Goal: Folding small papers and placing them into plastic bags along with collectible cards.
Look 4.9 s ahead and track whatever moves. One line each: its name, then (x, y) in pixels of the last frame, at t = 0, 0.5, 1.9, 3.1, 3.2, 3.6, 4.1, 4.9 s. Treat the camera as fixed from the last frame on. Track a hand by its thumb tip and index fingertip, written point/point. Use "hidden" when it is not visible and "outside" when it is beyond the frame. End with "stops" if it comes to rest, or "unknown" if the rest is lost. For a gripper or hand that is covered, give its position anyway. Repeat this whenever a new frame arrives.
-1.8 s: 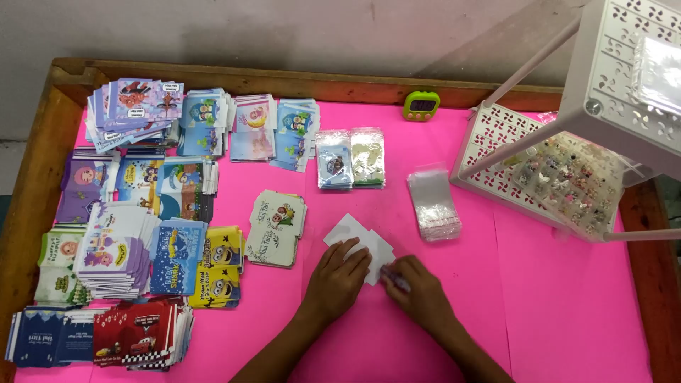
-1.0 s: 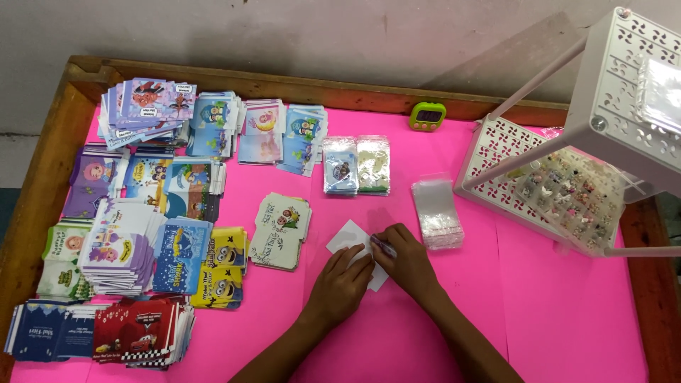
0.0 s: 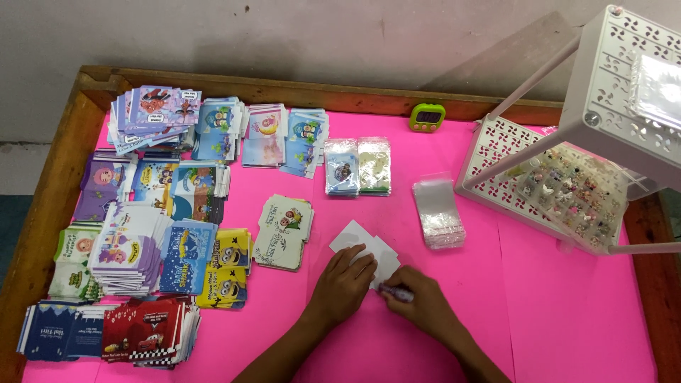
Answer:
small purple glue stick: (397, 292) (397, 259) (403, 268) (389, 295) (399, 286) (397, 286) (395, 251) (401, 286)
right hand: (385, 298)/(385, 288) (386, 261)/(390, 256) (391, 269)/(398, 266) (379, 294)/(383, 293) (387, 288)/(392, 284) (386, 288)/(392, 284) (385, 252)/(390, 249) (388, 290)/(395, 286)

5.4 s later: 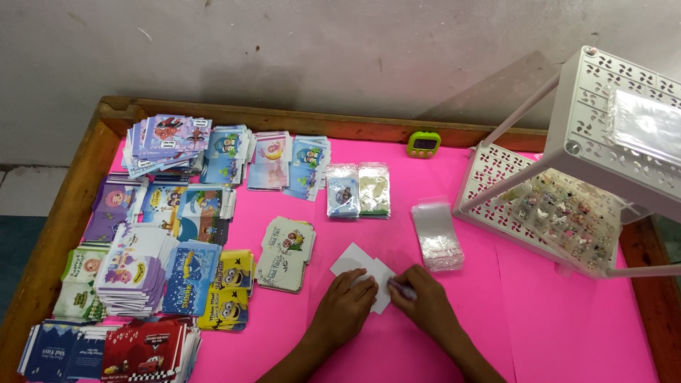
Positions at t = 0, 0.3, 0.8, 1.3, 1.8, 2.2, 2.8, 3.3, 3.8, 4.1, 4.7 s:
small purple glue stick: (403, 288) (386, 269) (392, 276) (404, 303) (398, 279) (395, 279) (403, 306) (432, 288) (476, 278) stops
left hand: (373, 295)/(376, 285) (373, 295)/(375, 285) (372, 294)/(376, 285) (369, 292)/(368, 271) (365, 292)/(364, 266) (364, 292)/(365, 267) (359, 293)/(371, 272) (355, 302)/(384, 285) (379, 329)/(378, 284) (374, 318)/(377, 284) (369, 305)/(377, 287)
right hand: (390, 290)/(398, 289) (376, 269)/(381, 265) (381, 279)/(386, 273) (392, 302)/(397, 295) (388, 281)/(393, 277) (384, 280)/(389, 275) (392, 303)/(395, 298) (429, 295)/(426, 283) (468, 281)/(481, 272) (470, 284)/(519, 271) (393, 299)/(394, 293)

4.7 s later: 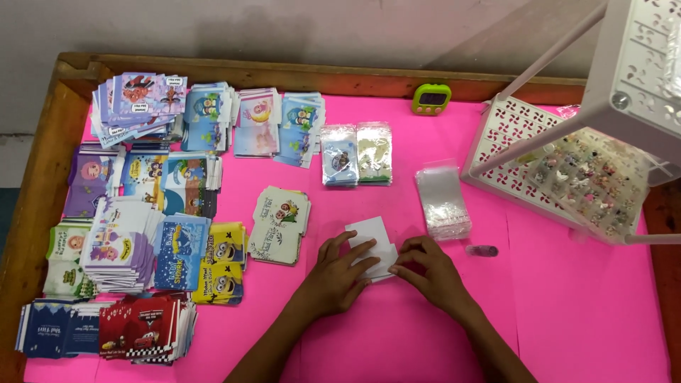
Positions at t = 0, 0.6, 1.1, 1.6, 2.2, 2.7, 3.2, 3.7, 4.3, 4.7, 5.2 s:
left hand: (368, 280)/(377, 261) (366, 278)/(375, 278) (366, 281)/(376, 280) (367, 281)/(376, 280) (365, 283)/(376, 278) (356, 285)/(375, 277) (358, 286)/(374, 262) stops
right hand: (393, 271)/(395, 266) (393, 270)/(397, 268) (399, 265)/(400, 257) (393, 273)/(397, 257) (400, 274)/(400, 260) (390, 281)/(389, 284) (372, 284)/(381, 299) (398, 279)/(408, 293) (374, 286)/(382, 298) (390, 280)/(399, 293) (399, 279)/(404, 289)

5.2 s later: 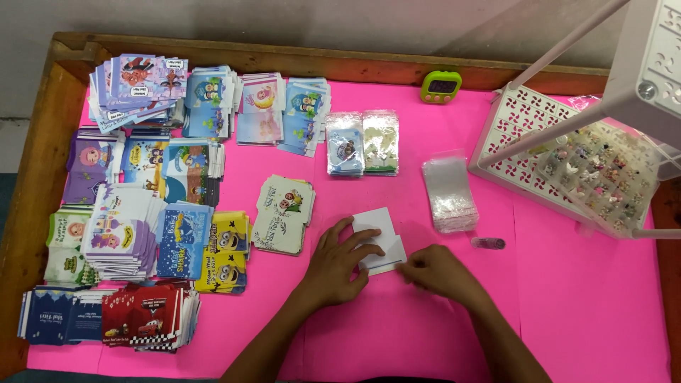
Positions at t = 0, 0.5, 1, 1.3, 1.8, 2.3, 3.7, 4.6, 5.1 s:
small paper envelope, white inside with pale green print: (378, 242) (376, 241) (368, 257) stops
left hand: (362, 273)/(379, 255) (365, 270)/(388, 257) (384, 270)/(383, 254) (379, 266)/(381, 255) (370, 269)/(391, 264) (373, 255)/(378, 238) (368, 257)/(383, 242) (363, 256)/(378, 241) (362, 259)/(376, 243)
right hand: (404, 273)/(409, 283) (401, 272)/(407, 284) (401, 257)/(406, 243) (398, 252)/(405, 240) (398, 240)/(406, 243) (391, 256)/(393, 232) (405, 272)/(394, 249) (406, 270)/(398, 245) (402, 269)/(391, 246)

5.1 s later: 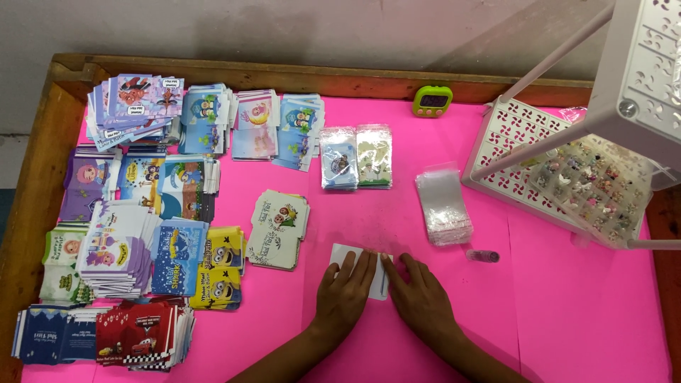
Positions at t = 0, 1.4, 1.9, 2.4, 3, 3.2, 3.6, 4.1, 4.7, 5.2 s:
small paper envelope, white inside with pale green print: (361, 271) (359, 270) (360, 270) (361, 275) (381, 297) (376, 302) (378, 301) (384, 294) (385, 289) (376, 295)
left hand: (359, 271)/(372, 255) (365, 271)/(369, 263) (363, 274)/(373, 253) (378, 277)/(371, 255) (372, 273)/(370, 271) (370, 274)/(372, 270) (368, 283)/(361, 282) (367, 287)/(359, 287) (377, 281)/(375, 273) (374, 267)/(369, 265)
right hand: (398, 281)/(387, 258) (373, 252)/(385, 267) (391, 255)/(402, 271) (387, 263)/(391, 245) (385, 262)/(382, 256) (379, 269)/(378, 268) (381, 271)/(379, 271) (389, 262)/(386, 262) (392, 259)/(390, 259) (380, 269)/(375, 267)

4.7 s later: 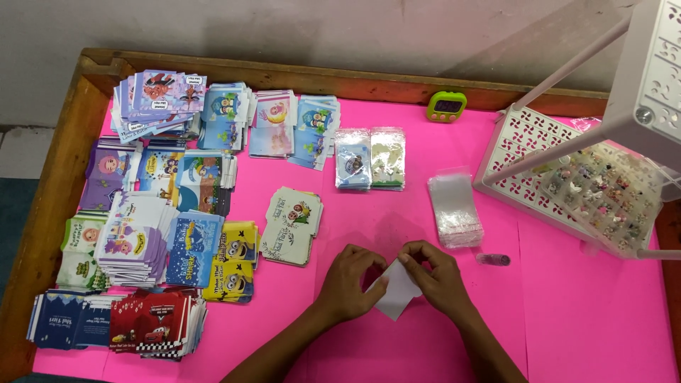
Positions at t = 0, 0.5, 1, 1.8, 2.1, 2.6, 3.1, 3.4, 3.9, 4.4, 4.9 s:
small paper envelope, white inside with pale green print: (394, 287) (385, 293) (378, 287) (378, 277) (374, 274) (386, 261) (391, 264) (398, 259) (400, 261) (393, 250) (392, 249)
left hand: (387, 279)/(384, 271) (384, 265)/(379, 263) (368, 251)/(367, 257) (365, 251)/(369, 250) (361, 247)/(363, 248) (356, 250)/(376, 246) (382, 269)/(383, 252) (383, 269)/(380, 254) (383, 270)/(381, 255) (376, 261)/(375, 246) (375, 261)/(373, 248)
right hand: (402, 258)/(400, 259) (390, 268)/(384, 266) (403, 267)/(398, 266) (413, 259)/(404, 239) (393, 283)/(380, 280) (394, 268)/(394, 256) (401, 259)/(411, 240) (409, 253)/(419, 239) (405, 254)/(415, 232) (412, 256)/(416, 230) (395, 262)/(408, 239)

